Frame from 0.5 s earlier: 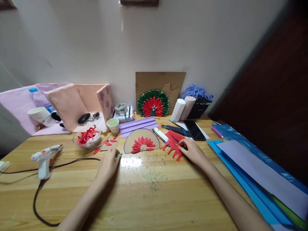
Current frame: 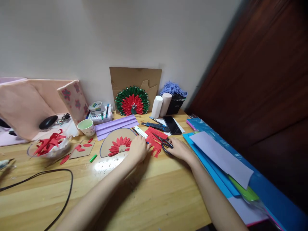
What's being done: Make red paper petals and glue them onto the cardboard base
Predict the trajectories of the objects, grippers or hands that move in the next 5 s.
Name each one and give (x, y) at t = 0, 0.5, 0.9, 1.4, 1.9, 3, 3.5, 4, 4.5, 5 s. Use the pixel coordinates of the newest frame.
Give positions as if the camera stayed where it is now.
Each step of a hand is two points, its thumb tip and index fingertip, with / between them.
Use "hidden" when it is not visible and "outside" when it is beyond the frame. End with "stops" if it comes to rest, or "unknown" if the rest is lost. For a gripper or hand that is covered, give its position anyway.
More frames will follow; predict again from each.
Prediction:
black-handled scissors: (164, 142) (168, 138) (176, 137) (173, 140) (173, 139) (169, 144) (157, 155) stops
red paper with scalloped cutouts: (155, 146) (155, 136) (157, 138) (156, 135) (155, 139) (147, 128) stops
left hand: (149, 145)/(145, 144) (156, 136)/(155, 141) (165, 144)/(157, 137) (163, 138)/(159, 136) (157, 141)/(156, 141) (147, 129)/(142, 124) (149, 131)/(140, 121) (150, 133)/(141, 124) (149, 132)/(140, 124) (147, 131)/(140, 124)
right hand: (168, 148)/(169, 146) (160, 140)/(167, 138) (164, 137)/(169, 138) (162, 139)/(167, 139) (162, 141)/(167, 138) (170, 136)/(160, 143) (161, 147)/(149, 159) (164, 146)/(150, 160) (161, 151)/(151, 159) (162, 153)/(151, 159)

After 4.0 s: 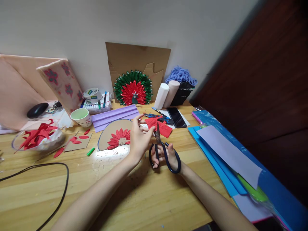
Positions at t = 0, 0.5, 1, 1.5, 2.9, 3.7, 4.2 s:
red paper with scalloped cutouts: (152, 123) (151, 122) (151, 123) (151, 124) (151, 126) (151, 128) (149, 130)
left hand: (155, 127)/(144, 115) (153, 125)/(143, 116) (151, 125)/(143, 116) (151, 125)/(142, 116) (150, 124)/(151, 119) (153, 125)/(154, 120) (152, 128)/(152, 121)
right hand: (171, 143)/(154, 156) (168, 148)/(155, 154) (169, 150)/(154, 155) (163, 150)/(155, 154) (160, 151)/(155, 154) (166, 152)/(154, 157) (163, 152)/(156, 156)

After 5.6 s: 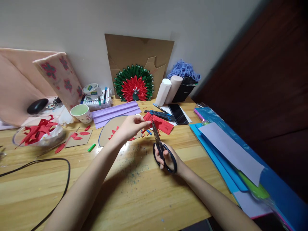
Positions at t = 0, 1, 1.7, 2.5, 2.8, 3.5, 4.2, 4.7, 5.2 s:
black-handled scissors: (161, 149) (161, 147) (160, 147) (160, 148) (164, 144) (175, 138) (162, 147) stops
red paper with scalloped cutouts: (148, 122) (150, 125) (149, 129) (150, 138) (152, 142) stops
small red paper petal: hidden hidden hidden hidden (153, 128) (163, 133) (155, 122) (155, 124) (154, 121)
left hand: (154, 123)/(148, 128) (154, 122)/(152, 126) (154, 124)/(150, 129) (154, 125)/(151, 130) (156, 129)/(152, 130) (167, 138)/(161, 140) (157, 125)/(154, 126) (158, 126)/(156, 128) (155, 121)/(153, 125)
right hand: (166, 152)/(156, 154) (161, 149)/(156, 151) (160, 147)/(155, 151) (157, 149)/(155, 153) (167, 143)/(158, 148) (164, 136)/(164, 139) (167, 141)/(154, 151) (169, 143)/(156, 151) (160, 145)/(157, 150)

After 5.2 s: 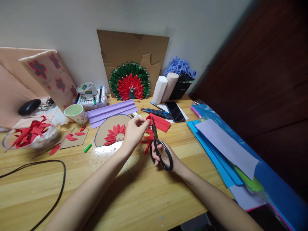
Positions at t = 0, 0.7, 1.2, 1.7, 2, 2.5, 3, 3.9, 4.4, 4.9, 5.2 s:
right hand: (156, 143)/(153, 149) (156, 147)/(152, 151) (156, 144)/(153, 150) (155, 147)/(152, 151) (162, 147)/(152, 151) (153, 146)/(153, 151) (168, 144)/(154, 149) (164, 147)/(153, 152) (158, 145)/(154, 149) (161, 147)/(153, 150) (163, 145)/(152, 150)

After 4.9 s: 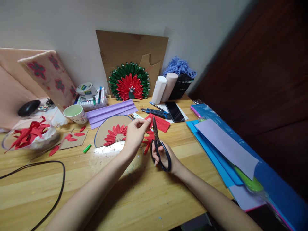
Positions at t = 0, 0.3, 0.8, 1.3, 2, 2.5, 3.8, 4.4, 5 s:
black-handled scissors: (158, 145) (158, 146) (160, 139) (148, 138) stops
small red paper petal: (150, 118) (151, 120) (149, 121) (143, 112) (133, 104) (133, 107) (134, 111) (134, 114) (132, 113)
left hand: (153, 118)/(151, 124) (155, 120)/(153, 124) (153, 121)/(152, 124) (143, 110)/(142, 114) (132, 111)/(134, 103) (133, 112)/(135, 104) (128, 113)/(135, 112) (133, 116)/(138, 111) (131, 118)/(135, 108)
right hand: (160, 147)/(153, 151) (163, 145)/(151, 150) (159, 140)/(161, 137) (146, 114)/(150, 109) (135, 109)/(135, 107) (136, 110)/(135, 105) (138, 113)/(137, 114) (141, 117)/(138, 115) (140, 117)/(135, 111)

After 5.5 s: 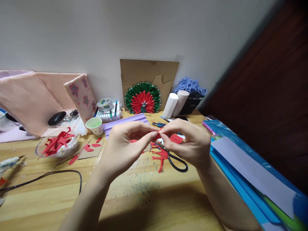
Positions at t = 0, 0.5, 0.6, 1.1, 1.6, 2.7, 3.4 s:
left hand: (158, 136)/(163, 130) (161, 136)/(162, 135) (161, 136)/(162, 135) (163, 134)/(159, 147) (162, 136)/(161, 152) (157, 138)/(160, 136) (159, 141)/(162, 131)
right hand: (162, 136)/(161, 135) (164, 139)/(162, 143) (163, 140)/(162, 143) (165, 144)/(159, 146) (164, 145)/(159, 149) (162, 134)/(162, 133) (166, 134)/(172, 139)

